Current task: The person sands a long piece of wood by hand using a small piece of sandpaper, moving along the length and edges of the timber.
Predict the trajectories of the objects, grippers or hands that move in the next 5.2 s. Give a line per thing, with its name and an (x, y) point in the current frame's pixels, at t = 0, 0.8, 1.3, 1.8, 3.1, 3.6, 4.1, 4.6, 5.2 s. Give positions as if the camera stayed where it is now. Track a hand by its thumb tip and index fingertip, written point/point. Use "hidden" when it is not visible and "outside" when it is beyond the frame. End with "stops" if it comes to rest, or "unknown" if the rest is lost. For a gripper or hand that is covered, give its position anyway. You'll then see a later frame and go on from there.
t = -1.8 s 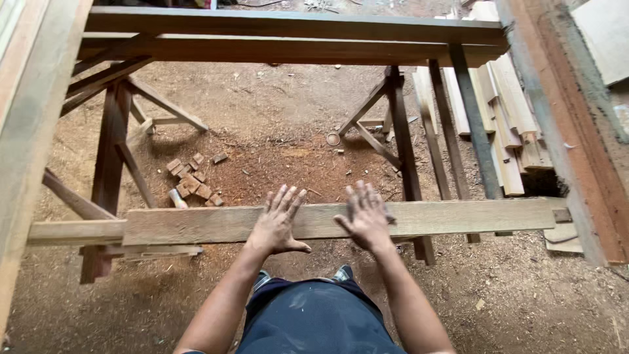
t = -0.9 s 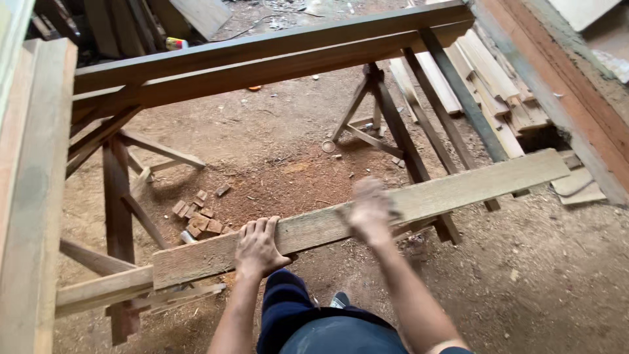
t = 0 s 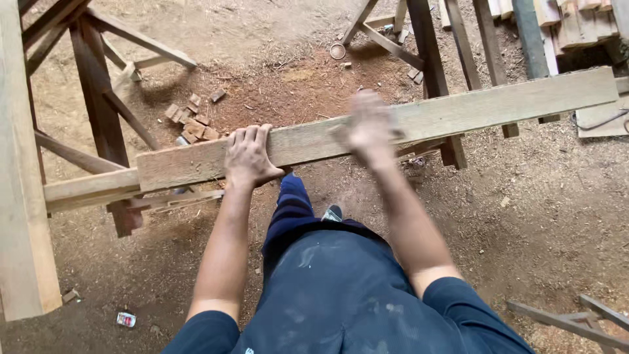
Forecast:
small folded piece of sandpaper: (378, 130) (372, 126) (431, 123) (409, 129) (431, 135) (423, 141) (389, 139) (339, 147) (321, 143)
long pale wooden plank: (383, 129) (372, 129) (374, 133) (366, 134) (372, 137) stops
left hand: (285, 174)/(264, 126) (287, 177)/(265, 122) (291, 177)/(277, 125) (293, 180)/(274, 129) (298, 181)/(281, 128) (301, 186)/(282, 130) (299, 186)/(278, 129) (301, 187)/(278, 128) (294, 183)/(275, 125)
right hand: (332, 127)/(355, 93) (323, 124)/(348, 99) (394, 106)/(423, 93) (366, 123)/(390, 100) (381, 116)/(419, 102) (378, 127)/(415, 103) (343, 142)/(363, 110) (300, 175)/(309, 140) (284, 177)/(291, 141)

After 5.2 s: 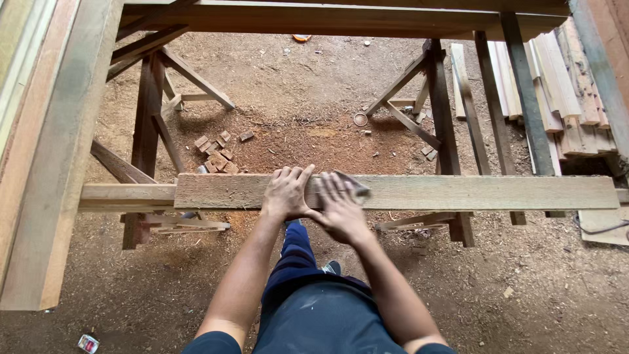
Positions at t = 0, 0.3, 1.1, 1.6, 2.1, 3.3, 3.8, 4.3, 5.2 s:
small folded piece of sandpaper: (349, 187) (460, 197) (344, 185) (442, 193) (454, 187) (438, 176) (422, 167) (422, 173) (346, 168)
long pale wooden plank: (395, 192) (398, 195) (393, 192) (391, 193) (390, 187) (390, 187) (385, 187) (382, 187) (386, 181)
left hand: (317, 219)/(310, 163) (324, 223)/(313, 165) (310, 216)/(303, 162) (310, 221)/(301, 162) (307, 213)/(297, 151) (308, 214)/(298, 153) (302, 214)/(294, 151) stops
right hand: (308, 212)/(321, 180) (410, 178)/(444, 167) (300, 213)/(320, 175) (389, 177)/(425, 156) (400, 180)/(441, 164) (381, 172)/(415, 157) (374, 166)/(400, 147) (368, 174)/(395, 170) (300, 205)/(320, 161)

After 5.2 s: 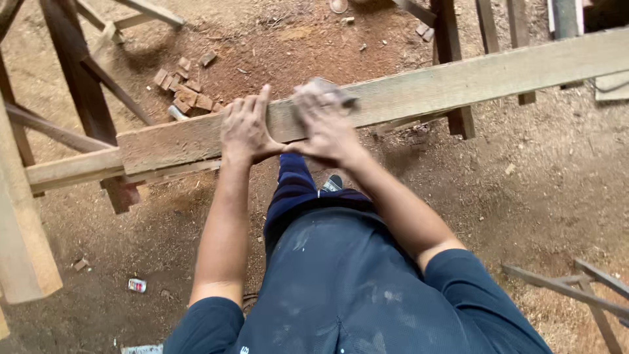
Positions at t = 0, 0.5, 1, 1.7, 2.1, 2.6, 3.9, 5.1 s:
small folded piece of sandpaper: (331, 95) (310, 122) (329, 112) (322, 100) (317, 104) (180, 143) (284, 114) (343, 98)
long pale wooden plank: (381, 99) (387, 98) (377, 106) (374, 104) (374, 104) (366, 104) (385, 103) (391, 101)
left hand: (291, 157)/(264, 86) (285, 145)/(259, 83) (287, 157)/(260, 89) (325, 133)/(305, 95) (346, 137)/(328, 96) (200, 149)/(190, 134) (299, 126)/(301, 109) (355, 105)/(357, 90)
right hand: (288, 151)/(299, 93) (275, 184)/(282, 126) (283, 170)/(298, 112) (310, 105)/(292, 99) (360, 77)/(363, 59) (352, 78)/(364, 71) (353, 76)/(357, 65) (362, 70)/(363, 59)

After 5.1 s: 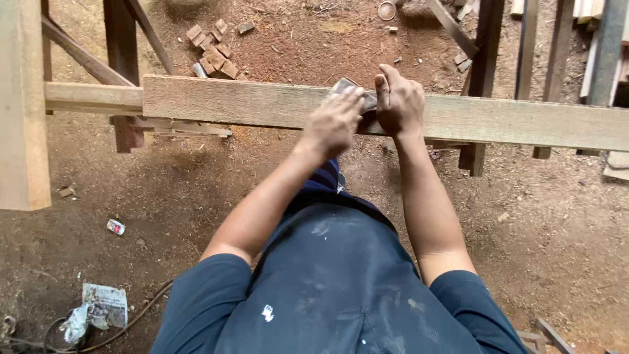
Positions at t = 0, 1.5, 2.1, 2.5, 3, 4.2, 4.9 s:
small folded piece of sandpaper: (352, 96) (303, 88) (304, 87) (309, 91) (311, 86) (342, 102) (323, 118)
long pale wooden plank: (398, 114) (391, 112) (387, 116) (387, 113) (390, 111) (390, 112) (377, 111)
left hand: (362, 107)/(368, 92) (300, 86)/(306, 89) (298, 79)/(304, 89) (308, 83)/(296, 87) (309, 72)/(305, 79) (340, 112)/(352, 106) (328, 137)/(333, 124)
right hand: (379, 74)/(383, 64) (361, 86)/(373, 69) (353, 89)/(373, 88) (358, 79)/(375, 96) (360, 78)/(378, 92) (364, 74)/(376, 82) (368, 76)/(377, 78)

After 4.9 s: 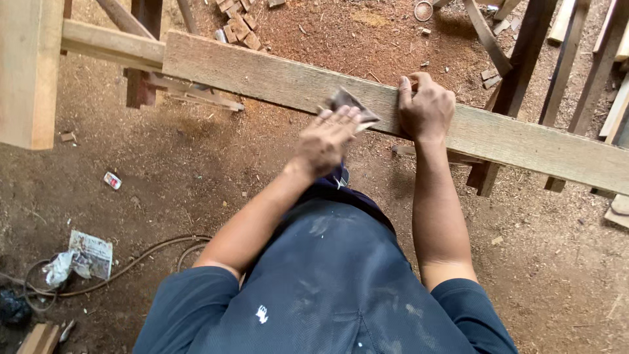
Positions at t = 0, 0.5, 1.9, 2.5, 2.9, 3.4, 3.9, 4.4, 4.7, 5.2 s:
small folded piece of sandpaper: (352, 110) (352, 109) (281, 86) (220, 68) (290, 86) (329, 98) (343, 95) (350, 84) (206, 43) (215, 46)
long pale wooden plank: (403, 115) (412, 118) (410, 112) (408, 110) (410, 107) (410, 109) (412, 109) (422, 109) (428, 110) (431, 113)
left hand: (352, 131)/(360, 118) (348, 131)/(363, 117) (276, 106)/(290, 91) (229, 79)/(229, 64) (280, 100)/(295, 82) (321, 112)/(347, 109) (339, 111)/(351, 97) (335, 93)/(354, 83) (214, 49)/(217, 42) (227, 62)/(223, 44)
right hand: (404, 77)/(412, 81) (397, 83)/(412, 78) (399, 77)/(416, 95) (403, 74)/(417, 91) (402, 73)/(420, 88) (400, 72)/(418, 88) (399, 73)/(416, 82) (380, 102)/(407, 63) (376, 127)/(400, 54) (342, 126)/(371, 55)

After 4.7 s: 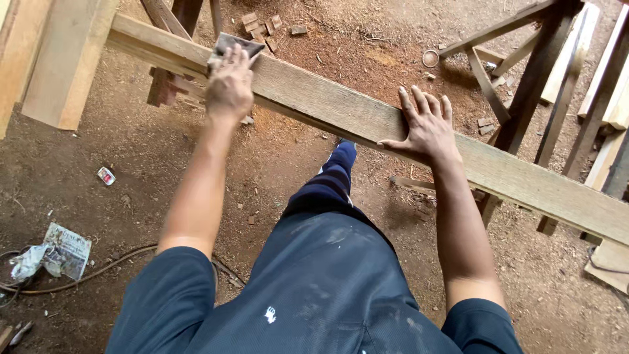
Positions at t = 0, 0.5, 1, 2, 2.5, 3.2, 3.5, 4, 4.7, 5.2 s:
small folded piece of sandpaper: (236, 51) (242, 56) (222, 51) (250, 68) (247, 69) (310, 93) (271, 56) (288, 62) (247, 33) (261, 44)
long pale wooden plank: (429, 140) (431, 143) (409, 134) (415, 130) (413, 134) (415, 133) (415, 131) (417, 133) (415, 129) (420, 133)
left hand: (244, 58)/(246, 52) (251, 71)/(249, 55) (220, 62)/(221, 43) (245, 86)/(259, 73) (244, 86)/(265, 74) (291, 96)/(310, 92) (277, 72)/(290, 66) (281, 62)/(291, 61) (253, 49)/(255, 39) (261, 57)/(278, 53)
right hand: (379, 150)/(408, 87) (349, 145)/(382, 85) (348, 136)/(380, 83) (355, 138)/(383, 86) (359, 139)/(387, 91) (359, 141)/(387, 91) (358, 140)/(388, 91) (358, 139)/(389, 89) (356, 135)/(387, 88) (363, 138)/(393, 89)

